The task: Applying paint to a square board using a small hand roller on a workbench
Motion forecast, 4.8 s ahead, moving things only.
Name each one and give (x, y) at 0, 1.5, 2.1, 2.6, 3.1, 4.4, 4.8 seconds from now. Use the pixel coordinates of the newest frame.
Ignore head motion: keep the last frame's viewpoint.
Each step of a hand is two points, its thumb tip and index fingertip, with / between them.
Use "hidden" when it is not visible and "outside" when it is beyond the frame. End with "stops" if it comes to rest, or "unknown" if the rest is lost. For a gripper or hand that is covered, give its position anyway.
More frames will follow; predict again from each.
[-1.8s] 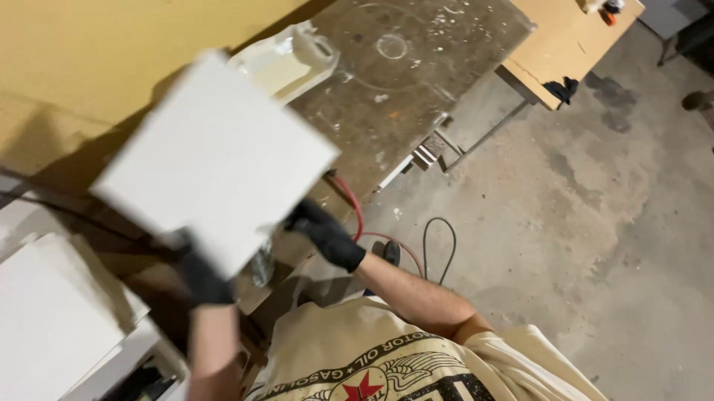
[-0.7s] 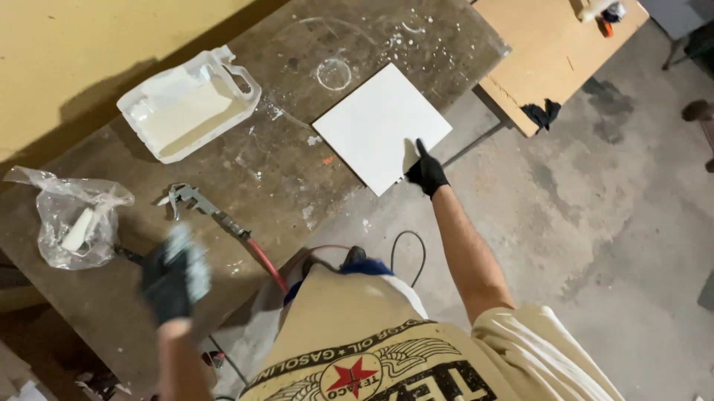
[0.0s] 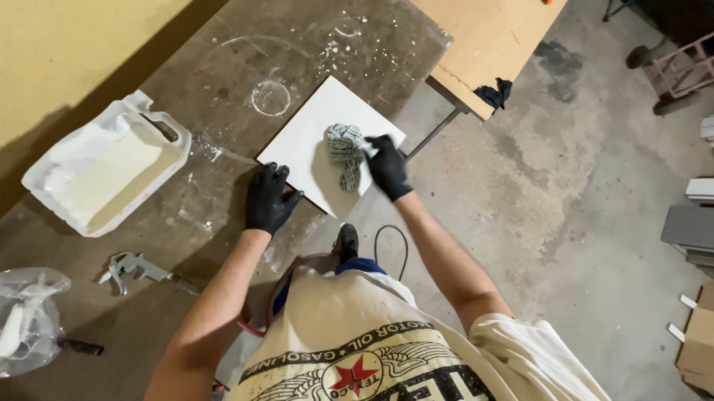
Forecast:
green-and-white striped rag: (345, 150) (299, 144) (357, 164) (314, 191) (355, 115) (276, 155) (304, 165)
left hand: (303, 196)/(290, 172) (312, 206)/(289, 176) (309, 207)/(286, 178) (306, 207)/(283, 178) (307, 205)/(284, 176) (310, 207)/(283, 182) (310, 205)/(286, 187)
right hand: (361, 150)/(366, 137) (303, 154)/(298, 141) (349, 162)/(353, 163) (317, 203)/(313, 192) (369, 104)/(367, 86) (273, 170)/(265, 163) (293, 182)/(287, 173)

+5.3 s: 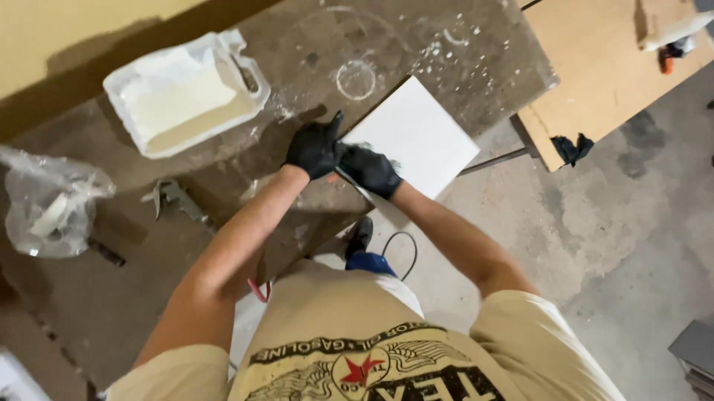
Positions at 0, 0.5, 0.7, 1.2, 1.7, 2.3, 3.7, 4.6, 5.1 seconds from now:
green-and-white striped rag: (357, 150) (376, 160) (370, 174) (406, 177) (417, 178) (418, 92) (363, 209) (125, 294) (135, 283)
metal air blow gun with red hose: (175, 197) (175, 197) (175, 197) (175, 197) (175, 197) (175, 197) (175, 197) (218, 198) (436, 232)
left hand: (339, 146)/(339, 118) (338, 133)/(338, 117) (351, 125)/(354, 116) (344, 134)/(356, 119) (342, 135)/(355, 118) (343, 133)/(355, 117) (333, 131)/(350, 117) (174, 261)/(144, 250) (393, 207)/(392, 177)
right hand: (341, 167)/(341, 159) (331, 158)/(331, 149) (350, 188)/(354, 173) (408, 188)/(400, 179) (412, 192)/(409, 182) (416, 93)/(416, 85) (380, 190)/(371, 187) (222, 226)/(223, 202) (424, 225)/(417, 224)

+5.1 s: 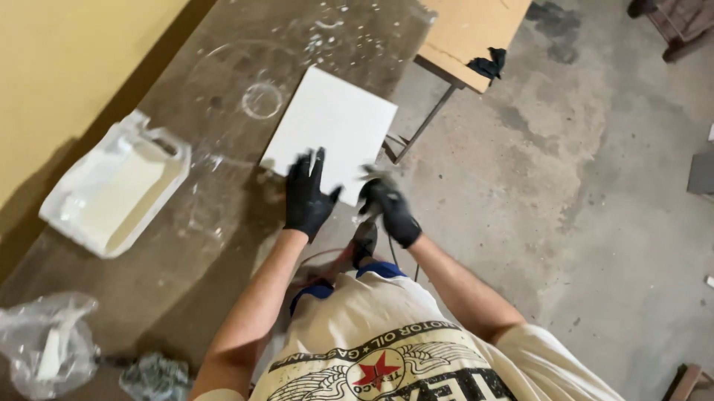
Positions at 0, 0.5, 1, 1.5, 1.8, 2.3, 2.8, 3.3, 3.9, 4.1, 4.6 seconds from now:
metal air blow gun with red hose: (376, 184) (388, 146) (376, 133) (385, 124) (399, 120) (389, 128) (372, 148) (376, 181) (355, 180) (342, 169) (362, 124)
left hand: (338, 185)/(322, 160) (342, 154)/(317, 116) (358, 129)/(347, 96) (369, 119)/(358, 88) (388, 124)/(388, 95) (368, 132)/(352, 98) (347, 153)/(323, 117) (362, 183)/(346, 147) (314, 162)/(279, 135) (298, 166)/(284, 130) (333, 97)/(307, 66)
right hand: (367, 185)/(363, 187) (374, 154)/(379, 148) (368, 139)/(377, 141) (380, 139)/(376, 128) (389, 126)/(401, 130) (380, 139)/(387, 138) (364, 154)/(374, 155) (365, 183)/(374, 182) (338, 177)/(351, 175) (330, 171)/(342, 173) (353, 130)/(362, 130)

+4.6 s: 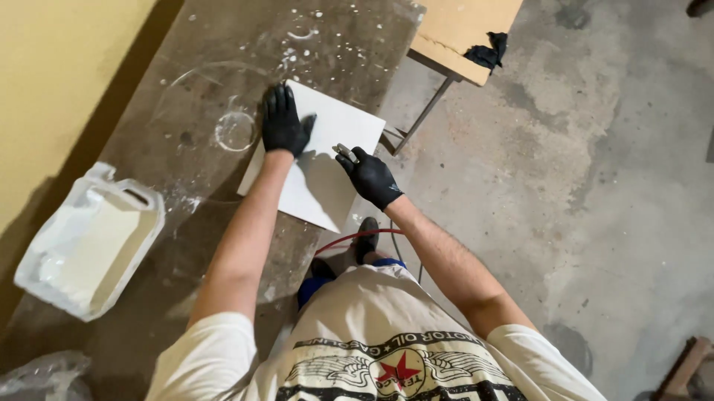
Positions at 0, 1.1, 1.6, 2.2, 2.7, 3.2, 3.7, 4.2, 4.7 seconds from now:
metal air blow gun with red hose: (347, 155) (248, 247) (180, 308) (163, 323) stops
small white paint roller: hidden outside outside (75, 399) outside outside (258, 154) (290, 90) (275, 123)
left hand: (316, 116)/(285, 86) (290, 274)/(287, 271) (262, 300)/(245, 290) (140, 374)/(150, 384) (126, 393)/(126, 389) outside/(69, 382) (252, 188)/(249, 173) (277, 116)/(279, 112) (261, 148)/(266, 139)
right hand: (339, 159)/(349, 154) (268, 250)/(260, 231) (305, 187)/(296, 172) (221, 324)/(215, 304) (202, 318)/(195, 304) (252, 272)/(252, 258) (317, 209)/(310, 190) (316, 201)/(310, 185) (317, 199)/(309, 184)

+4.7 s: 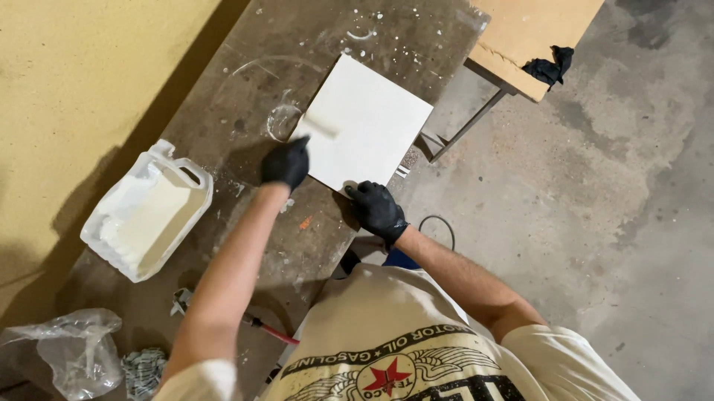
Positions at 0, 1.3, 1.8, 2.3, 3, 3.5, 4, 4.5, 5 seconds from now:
small white paint roller: (320, 126) (202, 198) (135, 202) (134, 212) (139, 210) (139, 201) (137, 201) (139, 205) (140, 198)
left hand: (303, 148)/(309, 140) (228, 235)/(222, 227) (168, 252)/(124, 254) (178, 249)/(137, 245) stops
right hand: (350, 204)/(345, 188) (241, 237)/(243, 218) (179, 203)/(170, 193) (181, 213)/(169, 202) (187, 214)/(177, 202) (190, 209)/(178, 197) stops

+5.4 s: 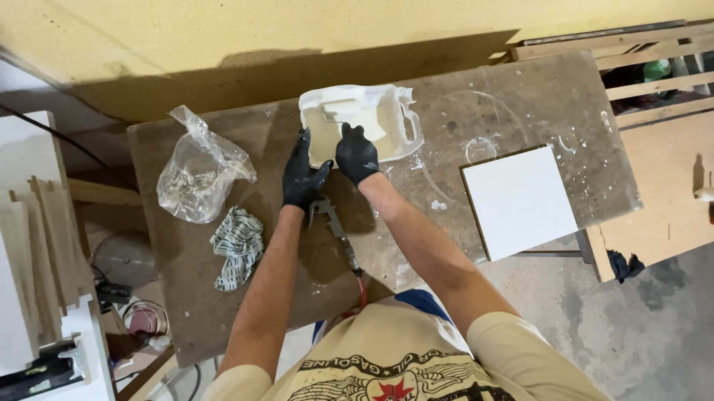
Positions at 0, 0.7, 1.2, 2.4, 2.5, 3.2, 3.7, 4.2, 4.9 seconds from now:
small white paint roller: (341, 108) (346, 110) (466, 189) (480, 190) (467, 195) (467, 183) (489, 166) (517, 156) (522, 146)
left hand: (331, 162)/(308, 132) (331, 161)/(307, 133) (388, 220)/(376, 172) (467, 194)/(462, 193) (455, 200)/(450, 198) (449, 189)/(454, 183) (474, 170)/(473, 168) (496, 159)/(495, 157) (509, 148)/(505, 146)
right hand: (347, 141)/(349, 128) (354, 142)/(355, 128) (430, 217)/(439, 209) (502, 259)/(503, 257) (503, 258)/(503, 256) (512, 258)/(510, 259) (510, 259)/(509, 258) stops

